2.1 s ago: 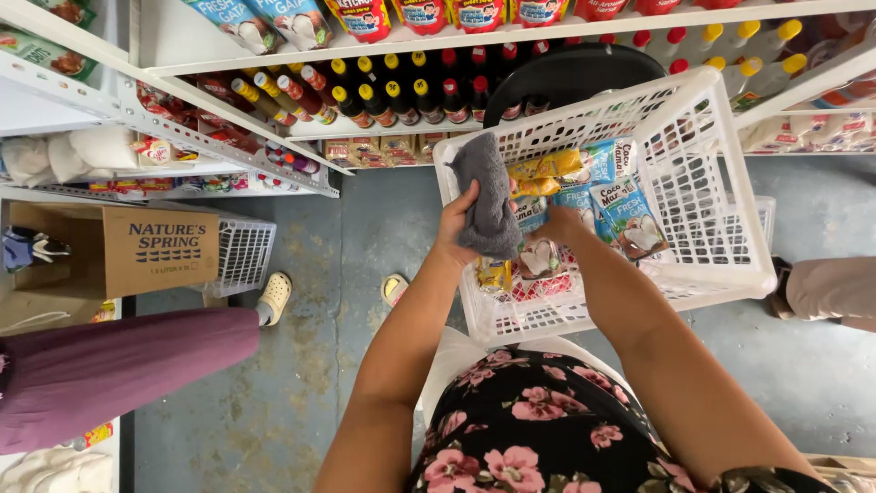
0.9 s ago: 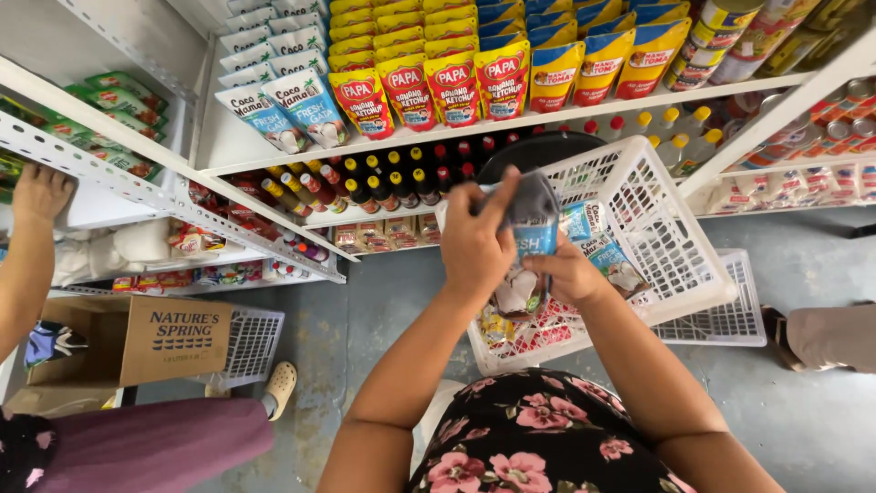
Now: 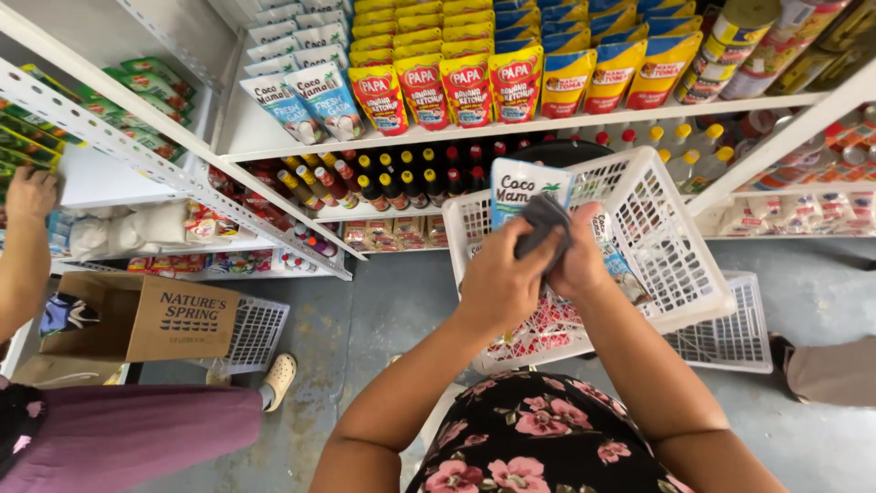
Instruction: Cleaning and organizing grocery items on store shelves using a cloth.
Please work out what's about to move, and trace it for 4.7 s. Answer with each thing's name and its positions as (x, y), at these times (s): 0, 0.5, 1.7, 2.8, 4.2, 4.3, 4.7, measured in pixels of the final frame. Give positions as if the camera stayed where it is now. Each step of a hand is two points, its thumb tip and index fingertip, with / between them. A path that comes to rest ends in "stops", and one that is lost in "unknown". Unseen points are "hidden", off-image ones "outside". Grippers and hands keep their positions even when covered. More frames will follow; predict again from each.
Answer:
gray cleaning cloth: (543, 227) (502, 236) (538, 238) (507, 233) (447, 222) (421, 222) (290, 202)
Coco Mama coconut milk pouch: (526, 216) (554, 223) (597, 277) (535, 236) (484, 192) (457, 190) (331, 182)
left hand: (538, 266)/(559, 230) (497, 277)/(514, 246) (529, 266)/(543, 237) (529, 246)/(499, 218) (438, 186)/(441, 177) (415, 183)/(422, 178) (285, 167)/(298, 167)
right hand: (598, 207)/(531, 207) (606, 192)/(544, 186) (517, 223)/(497, 226) (554, 173)/(500, 170) (480, 168)/(489, 145) (457, 170)/(467, 138) (357, 149)/(351, 145)

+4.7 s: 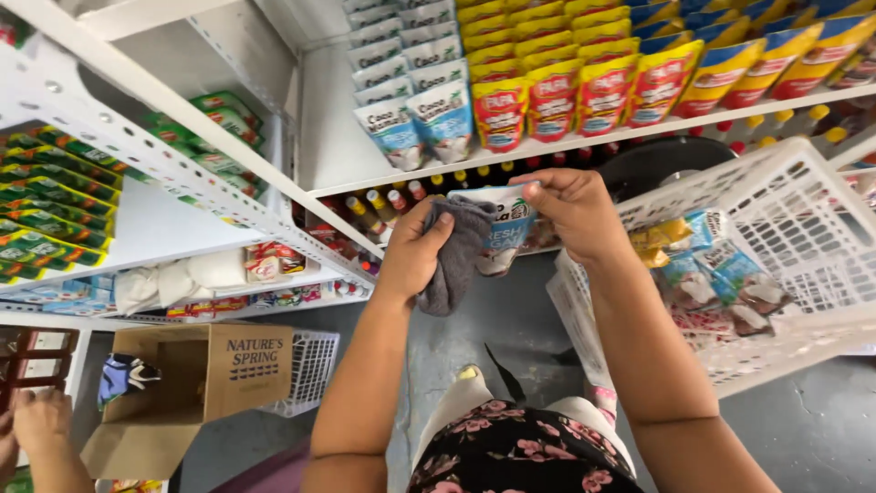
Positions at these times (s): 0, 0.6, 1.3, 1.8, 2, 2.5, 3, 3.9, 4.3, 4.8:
gray cleaning cloth: (454, 253) (333, 201) (319, 27) outside outside outside outside outside (309, 39) (379, 73)
Coco Mama coconut milk pouch: (498, 227) (360, 175) (305, 14) outside outside outside outside outside (337, 3) (337, 3)
left hand: (450, 216)/(459, 214) (318, 171)/(326, 170) outside outside outside outside outside outside outside (356, 43)/(358, 43)
right hand: (525, 189)/(514, 184) (412, 157)/(409, 154) (335, 155)/(335, 151) (346, 153)/(341, 142) (344, 153)/(340, 142) (345, 154)/(341, 143) (339, 157)/(339, 149) (349, 162)/(348, 153) (341, 176)/(341, 171) (480, 245)/(479, 241)

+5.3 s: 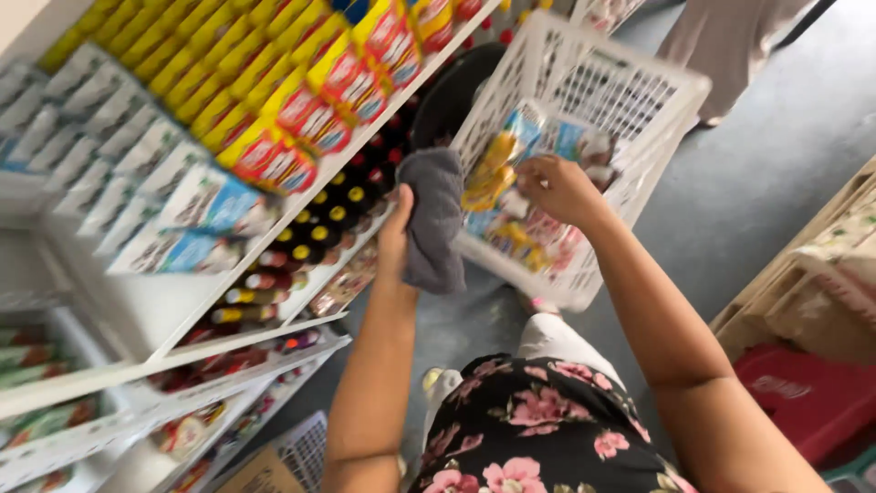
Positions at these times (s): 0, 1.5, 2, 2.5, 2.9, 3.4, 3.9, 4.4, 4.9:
gray cleaning cloth: (433, 219) (489, 193) (565, 194) (503, 190) (573, 251) (565, 242) (562, 233) (560, 241) (571, 254)
Coco Mama coconut milk pouch: hidden (548, 138) (501, 190) (526, 235) (524, 202) (520, 203) (514, 199) (513, 209) (517, 216)
left hand: (401, 177)/(426, 169) (498, 196)/(475, 172) (559, 220)/(557, 177) (506, 230)/(505, 183) (584, 285)/(579, 247) (581, 274)/(562, 225) (574, 270)/(560, 215) (571, 278)/(553, 218) (581, 291)/(564, 233)
right hand: (522, 180)/(518, 170) (551, 140)/(541, 135) (586, 130)/(523, 180) (568, 154)/(494, 209) (565, 148)/(504, 179) (567, 155)/(511, 187) (566, 160)/(511, 192) (566, 167)/(509, 197) (562, 161)/(503, 191)

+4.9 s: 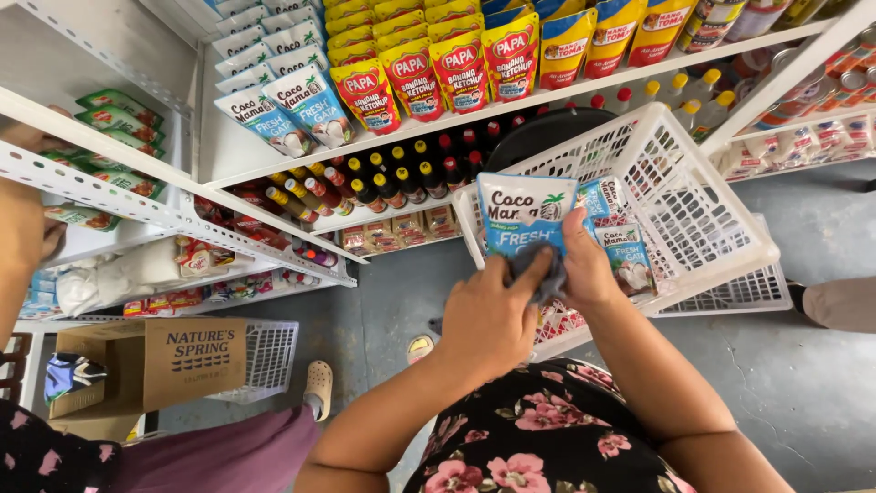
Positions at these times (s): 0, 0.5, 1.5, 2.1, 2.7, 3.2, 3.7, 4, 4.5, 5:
gray cleaning cloth: (541, 270) (544, 261) (535, 264) (449, 174) (521, 265) (507, 235) (478, 200) (542, 236) (585, 293) (456, 165)
Coco Mama coconut milk pouch: (524, 230) (526, 223) (522, 228) (500, 256) (535, 198) (516, 195) (532, 249) (522, 233) (535, 226) (532, 246)
left hand: (532, 305)/(544, 249) (536, 294)/(546, 250) (524, 293)/(540, 252) (461, 198)/(445, 163) (512, 303)/(519, 267) (511, 265)/(504, 232) (484, 238)/(477, 195) (543, 267)/(530, 225) (562, 321)/(592, 297) (465, 204)/(456, 167)
right hand: (582, 205)/(525, 207) (583, 203)/(527, 212) (577, 210)/(526, 216) (538, 226)/(496, 231) (589, 172)/(534, 167) (547, 178)/(519, 178) (491, 206)/(472, 182) (529, 200)/(500, 180) (535, 194)/(483, 185) (531, 194)/(479, 199)

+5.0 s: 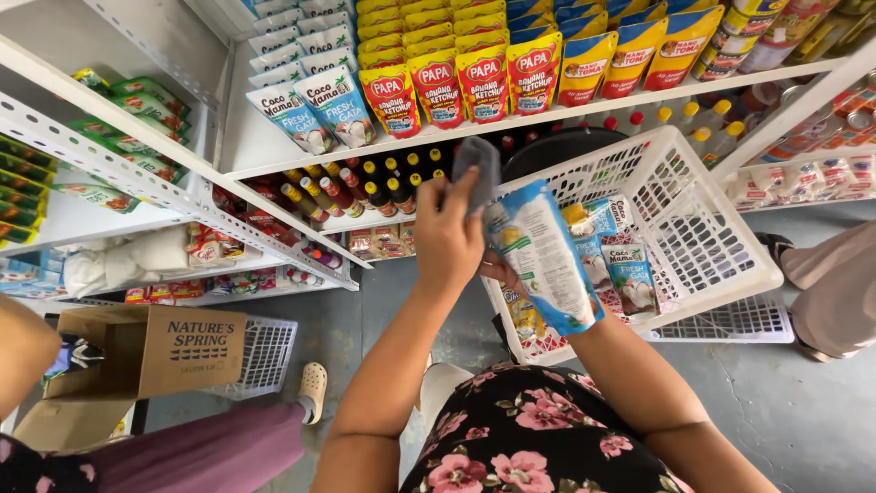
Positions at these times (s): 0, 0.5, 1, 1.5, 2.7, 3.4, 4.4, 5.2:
gray cleaning cloth: (475, 171) (462, 239) (357, 245) (199, 176) (233, 10) (237, 8) (344, 150) (574, 216)
Coco Mama coconut milk pouch: (542, 256) (512, 225) (390, 227) (214, 162) outside outside outside hidden
left hand: (480, 210)/(475, 173) (483, 226)/(470, 207) (369, 229)/(360, 212) (201, 158)/(192, 143) outside outside (354, 171)/(335, 135) (575, 236)/(556, 205)
right hand: (544, 205)/(492, 207) (497, 225)/(545, 180) (421, 209)/(428, 170) (272, 169)/(279, 142) (236, 147)/(235, 142) (236, 148)/(232, 141) (396, 238)/(396, 221) (555, 263)/(560, 260)

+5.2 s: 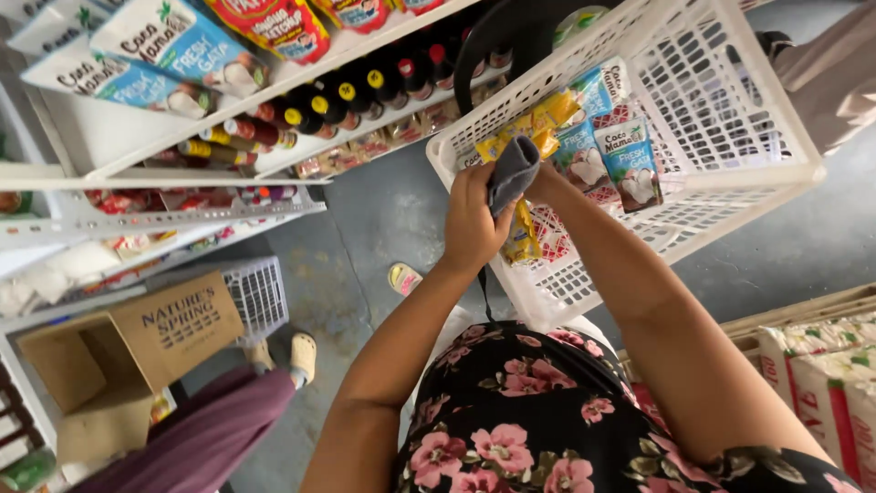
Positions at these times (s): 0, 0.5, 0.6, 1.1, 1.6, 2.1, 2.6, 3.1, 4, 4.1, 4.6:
gray cleaning cloth: (513, 173) (500, 165) (498, 165) (460, 184) (468, 189) (449, 204) (576, 262) (557, 230) (585, 275) (581, 289) (491, 261)
Coco Mama coconut milk pouch: hidden hidden hidden (567, 217) (552, 203) (530, 178) (534, 225) (539, 255) (575, 207) (582, 202) (559, 192)
left hand: (518, 195)/(490, 163) (509, 183)/(482, 161) (508, 183)/(481, 160) (461, 178)/(444, 153) (479, 180)/(456, 165) (456, 198)/(437, 173) (567, 295)/(584, 258) (548, 269)/(562, 224) (573, 305)/(590, 264) (570, 320)/(595, 286) (461, 228)/(491, 198)
right hand: (510, 183)/(515, 176) (494, 181)/(499, 166) (493, 182)/(498, 166) (540, 176)/(542, 169) (555, 208)/(565, 179) (540, 184)/(529, 166) (628, 183)/(525, 134) (635, 206)/(528, 159) (647, 195)/(586, 105) (659, 184)/(594, 94) (641, 143)/(562, 119)

